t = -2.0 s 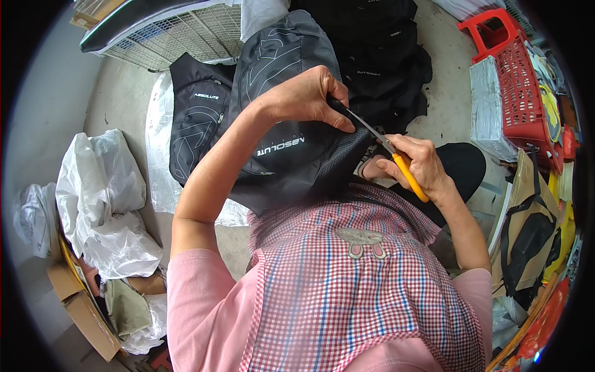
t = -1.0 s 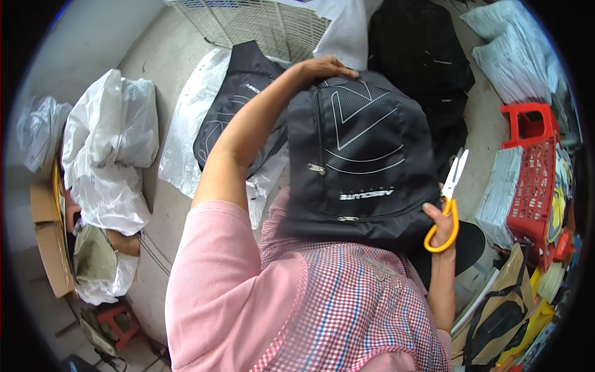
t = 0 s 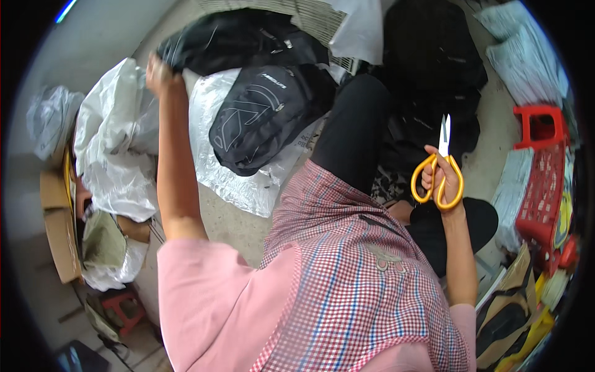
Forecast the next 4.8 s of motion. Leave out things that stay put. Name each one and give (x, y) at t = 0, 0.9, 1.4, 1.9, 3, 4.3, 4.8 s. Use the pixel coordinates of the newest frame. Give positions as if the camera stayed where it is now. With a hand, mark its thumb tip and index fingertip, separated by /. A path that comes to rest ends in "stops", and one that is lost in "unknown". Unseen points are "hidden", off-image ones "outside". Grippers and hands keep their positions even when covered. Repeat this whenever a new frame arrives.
yellow-handled scissors: (442, 161) (479, 163) (481, 167) (496, 158) (470, 225) (418, 180) (416, 187)
black printed backpack panel: (246, 42) (262, 107) stops
black printed backpack panel: (432, 116) (425, 118) (445, 122) (476, 173) (435, 201) (376, 133) (359, 142)
left hand: (169, 57)/(168, 48) (384, 114)/(377, 111) (412, 96)/(409, 90) (444, 122)/(454, 118) (458, 183)/(458, 174) (284, 130)/(276, 110) (351, 239)/(363, 221)
right hand: (440, 156)/(427, 148) (476, 161)/(464, 150) (471, 165)/(470, 153) (472, 163)/(495, 138) (433, 240)/(464, 201) (394, 187)/(398, 176) (392, 195)/(405, 180)

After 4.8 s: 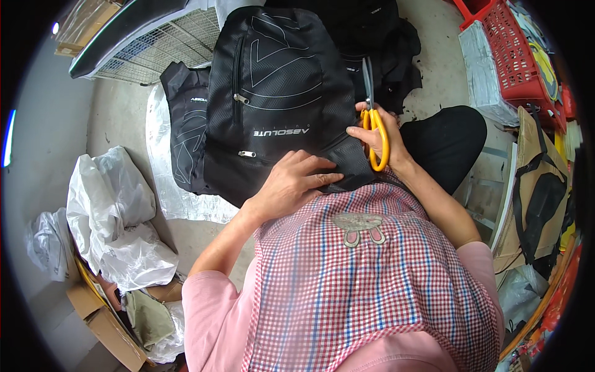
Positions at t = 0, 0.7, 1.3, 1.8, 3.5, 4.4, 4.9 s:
yellow-handled scissors: (371, 112) (393, 97) (399, 138) (396, 141) (379, 94) (399, 84) (422, 52)
black printed backpack panel: (277, 102) (294, 129) (284, 119) (281, 123) (145, 82) (196, 111) (172, 122)
left hand: (330, 196)/(334, 173) (353, 126)/(344, 104) (352, 123)/(343, 118) (354, 130)/(353, 119) (95, 130)/(100, 120) (235, 91)/(222, 81) (299, 39)/(302, 36)
right hand: (351, 133)/(356, 112) (360, 116)/(366, 78) (383, 151)/(384, 119) (380, 152)/(381, 129) (370, 90)/(360, 90) (387, 94)/(381, 81) (412, 52)/(403, 44)

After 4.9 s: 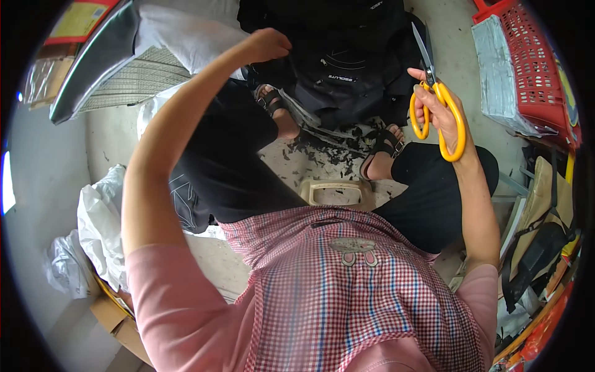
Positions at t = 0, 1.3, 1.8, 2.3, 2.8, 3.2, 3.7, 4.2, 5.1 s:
yellow-handled scissors: (433, 88) (446, 97) (421, 185) (436, 249) (416, 238) (412, 237) (547, 312) (379, 156) (353, 191)
black printed backpack panel: (339, 73) (347, 87) (303, 279) (308, 315) (304, 300) (299, 292) (233, 303) (228, 145) (246, 214)
left hand: (280, 51)/(283, 45) (307, 57)/(305, 48) (305, 209)/(301, 194) (321, 265)/(308, 230) (334, 251)/(319, 224) (328, 237)/(315, 219) (117, 142)/(134, 122) (169, 184)/(180, 167) (317, 203)/(318, 172)
right hand: (420, 92)/(409, 73) (421, 108)/(423, 81) (359, 216)/(357, 181) (380, 282)/(400, 204) (373, 264)/(394, 211) (365, 256)/(393, 218) unknown

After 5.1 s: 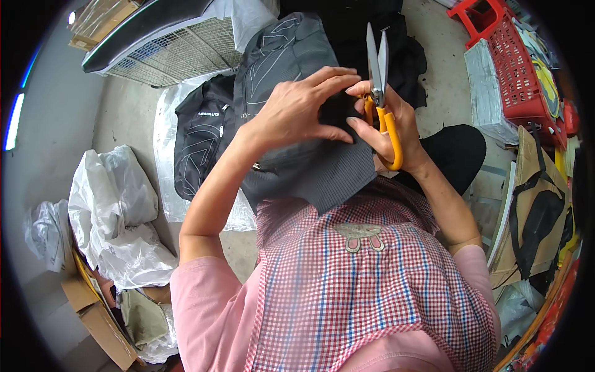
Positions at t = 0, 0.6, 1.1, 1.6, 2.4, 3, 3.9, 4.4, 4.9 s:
yellow-handled scissors: (379, 106) (395, 129) (396, 140) (396, 134) (398, 111) (393, 119) (387, 123) (412, 128) (404, 124)
black printed backpack panel: (293, 116) (297, 119) (301, 119) (298, 121) (207, 106) (161, 76) (187, 89) (348, 19) (382, 75)
left hand: (348, 126)/(353, 93) (354, 117)/(348, 108) (359, 119)/(354, 112) (364, 123)/(361, 105) (101, 87)/(103, 77) (81, 110)/(89, 98) (141, 87)/(153, 77) unknown
right hand: (357, 125)/(352, 97) (386, 140)/(383, 107) (384, 150)/(386, 125) (378, 152)/(381, 136) (386, 120)/(376, 105) (386, 117)/(374, 113) (378, 121)/(369, 119) (412, 116)/(400, 111) (401, 116)/(391, 114)

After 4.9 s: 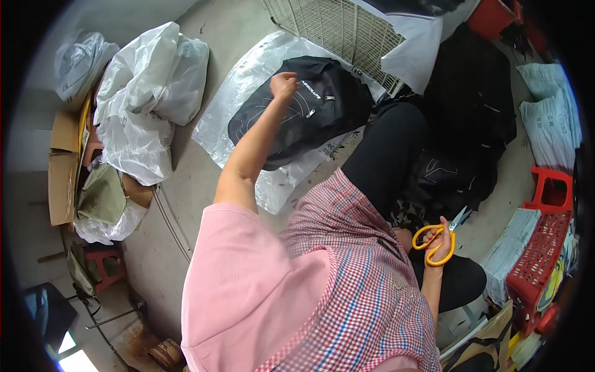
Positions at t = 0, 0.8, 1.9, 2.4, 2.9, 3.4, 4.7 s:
yellow-handled scissors: (444, 232) (437, 223) (449, 217) (446, 219) (454, 226) (436, 247) (430, 246)
black printed backpack panel: (297, 110) (304, 111) (377, 169) (377, 159) (375, 182) (376, 177) (377, 178)
left hand: (296, 78)/(300, 75) (287, 65)/(285, 64) (437, 208)/(441, 201) (388, 248)/(395, 238) (420, 214)/(430, 201) (424, 218)/(425, 206) (425, 219)/(425, 206)
right hand: (448, 225)/(442, 216) (435, 217)/(431, 211) (429, 216)/(440, 200) (422, 219)/(435, 200) (432, 222)/(447, 203) (423, 244)/(440, 227) (418, 246)/(433, 231)

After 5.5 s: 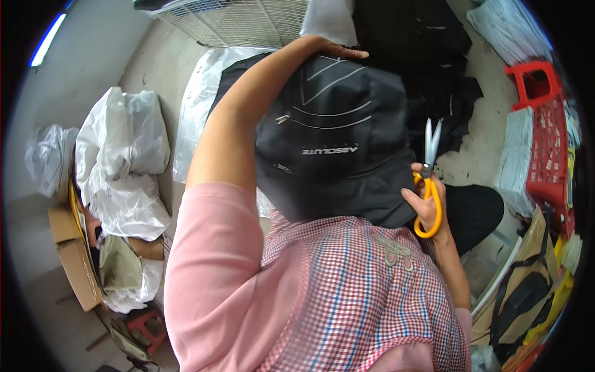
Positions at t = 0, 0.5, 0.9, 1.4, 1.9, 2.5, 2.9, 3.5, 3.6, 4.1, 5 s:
yellow-handled scissors: (427, 179) (437, 139) (423, 150) (416, 150) (419, 149) (471, 137) (481, 147) (482, 148) (485, 147) (468, 136) (442, 120)
black printed backpack panel: (335, 135) (229, 102) (226, 51) (237, 118) (258, 107) (258, 107) (258, 107) (258, 107) (258, 107) (258, 107) hidden
black printed backpack panel: (442, 107) (442, 107) (442, 107) (442, 107) (442, 107) (442, 107) (438, 100) (460, 66) (472, 45) (252, 27) (233, 119)
left hand: (369, 61)/(358, 50) (124, 52)/(124, 32) outside (182, 126)/(175, 129) (260, 84)/(243, 70) (378, 66)/(378, 67) (387, 106)/(378, 98) (427, 52)/(427, 51) (414, 13)/(416, 15) outside (200, 141)/(189, 138)
right hand: (406, 194)/(410, 170) (427, 140)/(419, 124) (416, 147)/(405, 139) (409, 146)/(399, 140) (412, 149)/(405, 143) (468, 131)/(455, 126) (480, 144)/(465, 134) (485, 140)/(471, 129) (487, 140)/(474, 129) (469, 126)/(456, 122) (437, 114)/(426, 114)

